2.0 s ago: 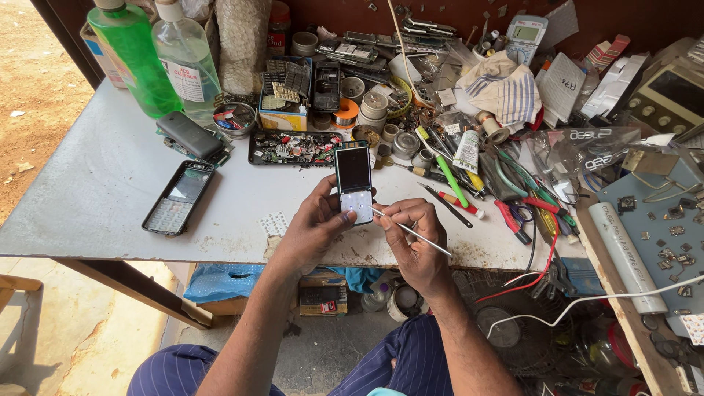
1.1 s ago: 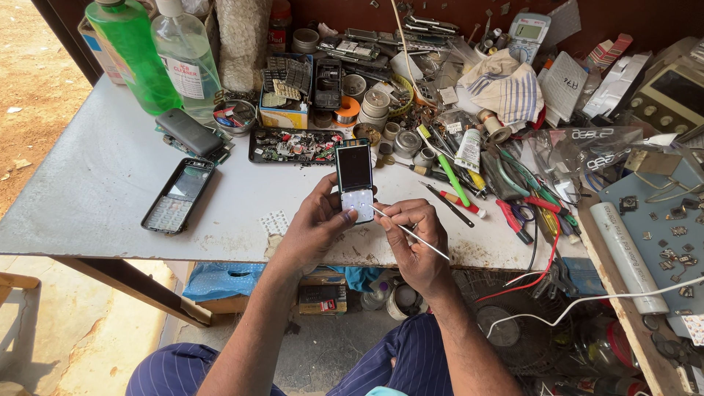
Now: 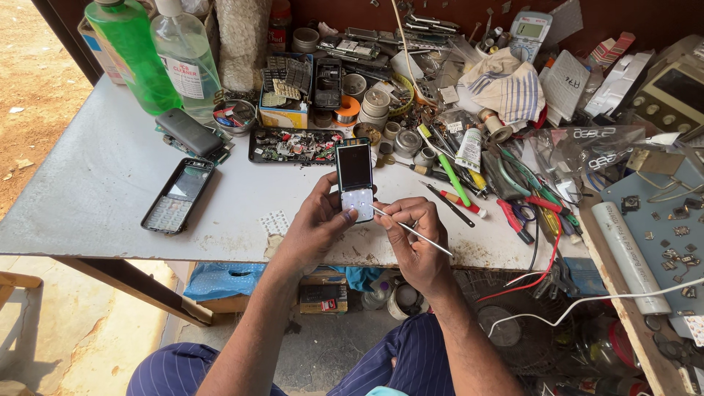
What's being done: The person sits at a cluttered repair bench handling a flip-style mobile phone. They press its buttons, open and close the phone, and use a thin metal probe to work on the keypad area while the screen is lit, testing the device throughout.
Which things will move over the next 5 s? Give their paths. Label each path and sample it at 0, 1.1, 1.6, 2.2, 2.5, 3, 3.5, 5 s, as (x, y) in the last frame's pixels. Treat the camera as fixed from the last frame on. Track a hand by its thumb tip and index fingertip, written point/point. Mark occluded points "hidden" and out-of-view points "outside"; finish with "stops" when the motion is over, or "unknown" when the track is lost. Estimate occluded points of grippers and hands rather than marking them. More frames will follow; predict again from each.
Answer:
thin metal tweezers: (411, 230) (414, 231) (413, 232) (399, 235) stops
right hand: (386, 221)/(394, 216) (386, 221)/(393, 217) (386, 222)/(395, 217) (375, 229)/(386, 225) stops

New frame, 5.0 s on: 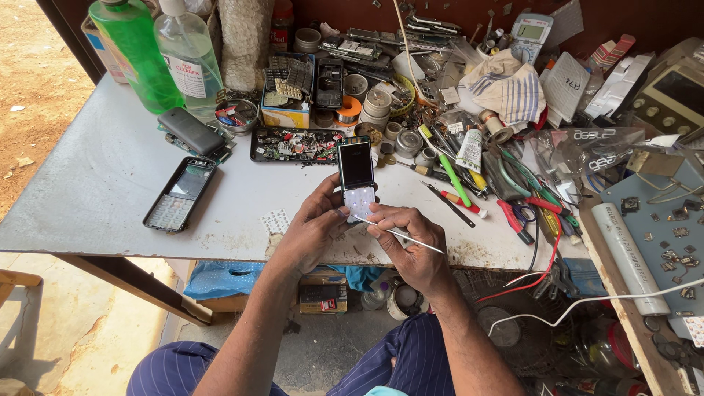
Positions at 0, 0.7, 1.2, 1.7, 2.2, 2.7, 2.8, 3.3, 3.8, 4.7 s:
thin metal tweezers: (398, 234) (399, 235) (405, 234) (402, 235) (413, 235) (412, 234) (410, 236) (411, 236) (414, 233) (398, 238)
left hand: (347, 211)/(353, 172) (355, 205)/(355, 176) stops
right hand: (373, 231)/(381, 226) (373, 231)/(383, 226) (378, 228)/(388, 225) (375, 228)/(387, 225) (386, 225)/(396, 220) (385, 225)/(393, 220) (384, 225)/(392, 221) (384, 225)/(392, 221) (385, 224)/(394, 219) (369, 234)/(380, 228)

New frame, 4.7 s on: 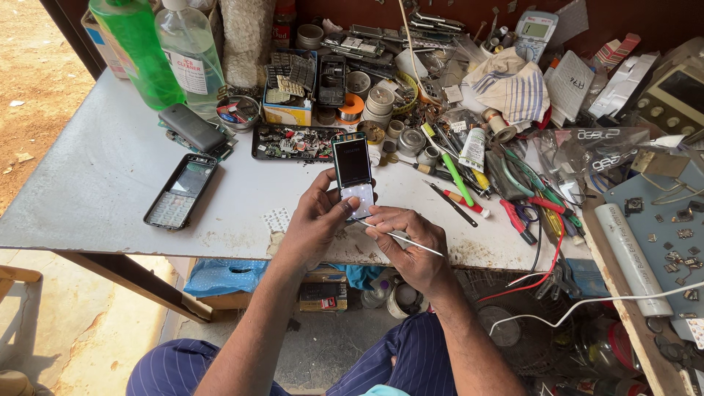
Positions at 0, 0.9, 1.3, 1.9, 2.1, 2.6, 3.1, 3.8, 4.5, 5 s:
thin metal tweezers: (400, 238) (409, 237) (406, 235) (417, 233) (417, 234) (413, 234) (419, 232) (412, 234) (421, 229) (417, 229)
right hand: (371, 233)/(382, 227) (380, 229)/(390, 226) (378, 229)/(387, 225) (390, 225)/(396, 221) (389, 225)/(396, 221) (385, 224)/(393, 221) (390, 223)/(398, 219) (383, 224)/(392, 221) (389, 221)/(398, 217) (389, 222)/(399, 217)

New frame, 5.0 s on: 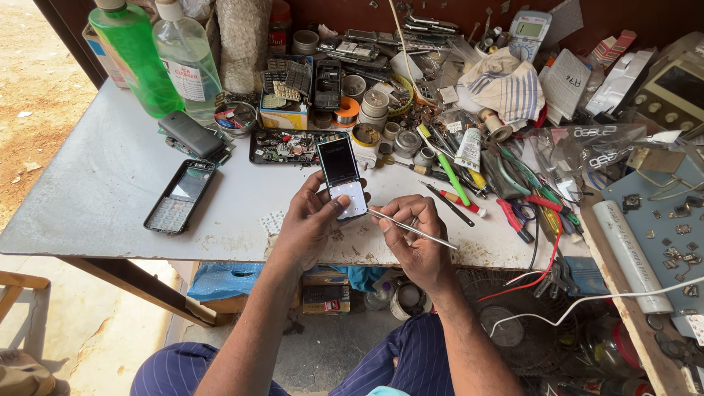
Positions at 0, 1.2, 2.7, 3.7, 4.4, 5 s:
keypad phone without casing: (342, 177) (360, 188) (364, 190) (365, 190) (346, 178) (344, 178)
thin metal tweezers: (412, 229) (429, 210) (426, 209) (426, 208) (421, 220) (419, 219)
left hand: (347, 198)/(343, 172) (363, 208)/(362, 183) (363, 211)/(363, 183) (364, 211)/(364, 183) (351, 199)/(347, 175) (348, 197)/(345, 173)
right hand: (385, 223)/(395, 217) (403, 207)/(412, 202) (404, 206)/(415, 201) (402, 204)/(412, 200) (395, 217)/(407, 209) (388, 218)/(403, 212)

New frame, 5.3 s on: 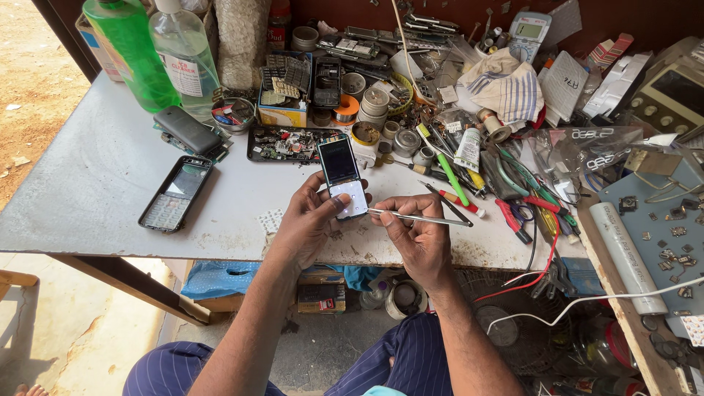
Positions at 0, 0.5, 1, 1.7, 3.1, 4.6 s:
thin metal tweezers: (418, 218) (414, 230) (411, 226) (417, 212) (425, 208) (388, 192)
left hand: (347, 196)/(344, 172) (346, 196)/(343, 174) (352, 199)/(349, 172) (359, 209)/(350, 173) (359, 212)/(349, 172) (347, 192)/(331, 161)
right hand: (388, 217)/(403, 209) (386, 224)/(395, 218) (385, 221)/(393, 215) (390, 214)/(403, 207) (400, 208)/(407, 202) (363, 196)/(370, 189)

